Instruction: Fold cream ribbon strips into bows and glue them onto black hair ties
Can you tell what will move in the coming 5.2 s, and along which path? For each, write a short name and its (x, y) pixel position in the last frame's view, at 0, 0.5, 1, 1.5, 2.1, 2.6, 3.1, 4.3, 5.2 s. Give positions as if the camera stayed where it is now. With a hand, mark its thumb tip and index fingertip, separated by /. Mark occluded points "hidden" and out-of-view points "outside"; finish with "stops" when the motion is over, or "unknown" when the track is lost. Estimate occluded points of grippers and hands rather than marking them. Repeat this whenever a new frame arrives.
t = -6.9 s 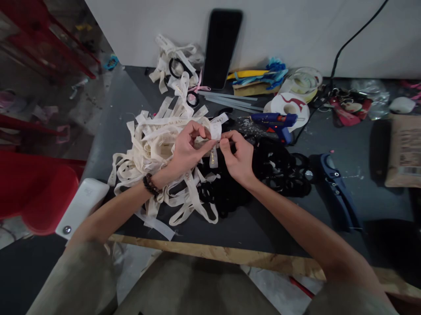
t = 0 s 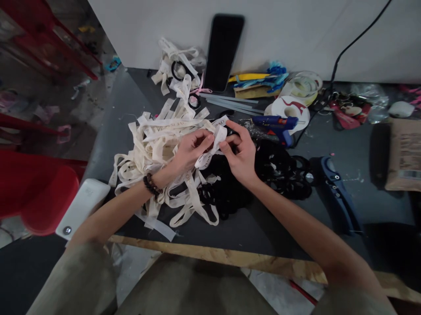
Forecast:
cream ribbon bow: (215, 146) (216, 145) (215, 143) (216, 143) (218, 140) (219, 141) (217, 139) (217, 141) (223, 140)
left hand: (220, 135)/(212, 147) (222, 144)/(213, 143) (220, 140)/(208, 138) (218, 138)/(212, 136) (223, 143)/(216, 144) (225, 147)/(206, 146) (221, 142)/(204, 134) (222, 141)/(208, 125) (221, 146)/(211, 120)
right hand: (215, 140)/(221, 124) (218, 137)/(224, 126) (215, 139)/(224, 128) (215, 139)/(225, 128) (217, 139)/(228, 128) (217, 140)/(226, 128) (214, 140)/(224, 130) (217, 138)/(228, 128) (230, 137)/(242, 122)

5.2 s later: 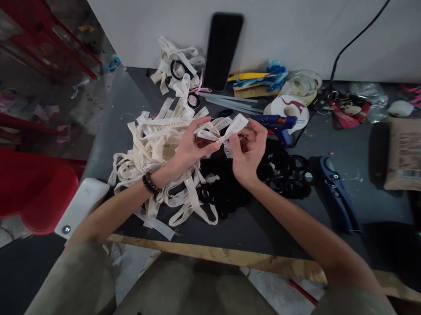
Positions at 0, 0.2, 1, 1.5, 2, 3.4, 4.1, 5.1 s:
cream ribbon bow: (222, 139) (221, 139) (218, 143) (212, 137) (213, 145) (217, 148) (216, 152) (222, 160)
left hand: (220, 145)/(210, 119) (219, 144)/(208, 117) (221, 142)/(208, 123) (215, 130)/(206, 135) (213, 135)/(208, 126) (226, 145)/(213, 147) (230, 154)/(207, 150) (227, 157)/(223, 147)
right hand: (229, 136)/(241, 121) (223, 139)/(238, 120) (219, 136)/(221, 136) (223, 136)/(216, 135) (219, 135)/(217, 138) (218, 139)/(219, 140) (213, 144)/(213, 142) (218, 140)/(218, 137)

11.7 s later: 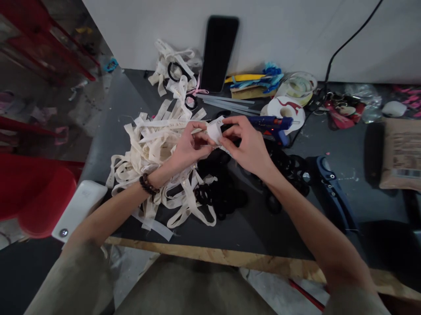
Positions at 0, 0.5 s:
left hand: (215, 149)/(205, 133) (208, 131)/(199, 132)

